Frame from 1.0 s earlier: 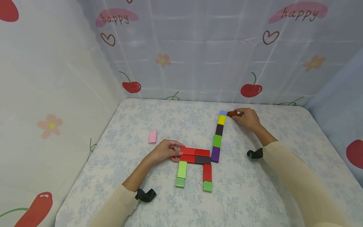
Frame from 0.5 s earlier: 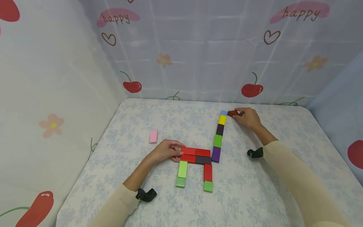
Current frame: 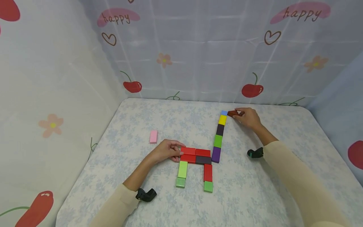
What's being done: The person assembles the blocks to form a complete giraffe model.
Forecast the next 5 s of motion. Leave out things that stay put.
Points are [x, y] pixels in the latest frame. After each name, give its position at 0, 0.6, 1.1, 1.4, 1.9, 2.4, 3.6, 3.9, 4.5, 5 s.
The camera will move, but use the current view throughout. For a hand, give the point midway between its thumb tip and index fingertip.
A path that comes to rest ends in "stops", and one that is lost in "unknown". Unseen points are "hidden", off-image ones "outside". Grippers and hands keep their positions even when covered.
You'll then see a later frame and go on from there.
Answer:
left hand: [185, 150] [185, 150] [185, 151] [185, 151] [186, 151] [185, 151] [164, 132] [152, 129] [156, 136] [160, 138]
right hand: [237, 113] [246, 110] [244, 125] [233, 139] [222, 153] [220, 155] stops

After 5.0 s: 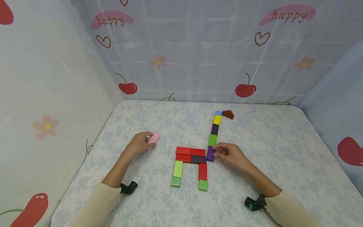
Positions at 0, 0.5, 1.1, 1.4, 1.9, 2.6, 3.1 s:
pink rectangular block: [154, 139] [155, 140] [163, 151] [167, 153] stops
left hand: [156, 139] [156, 142] [163, 154] [167, 156] [171, 153] stops

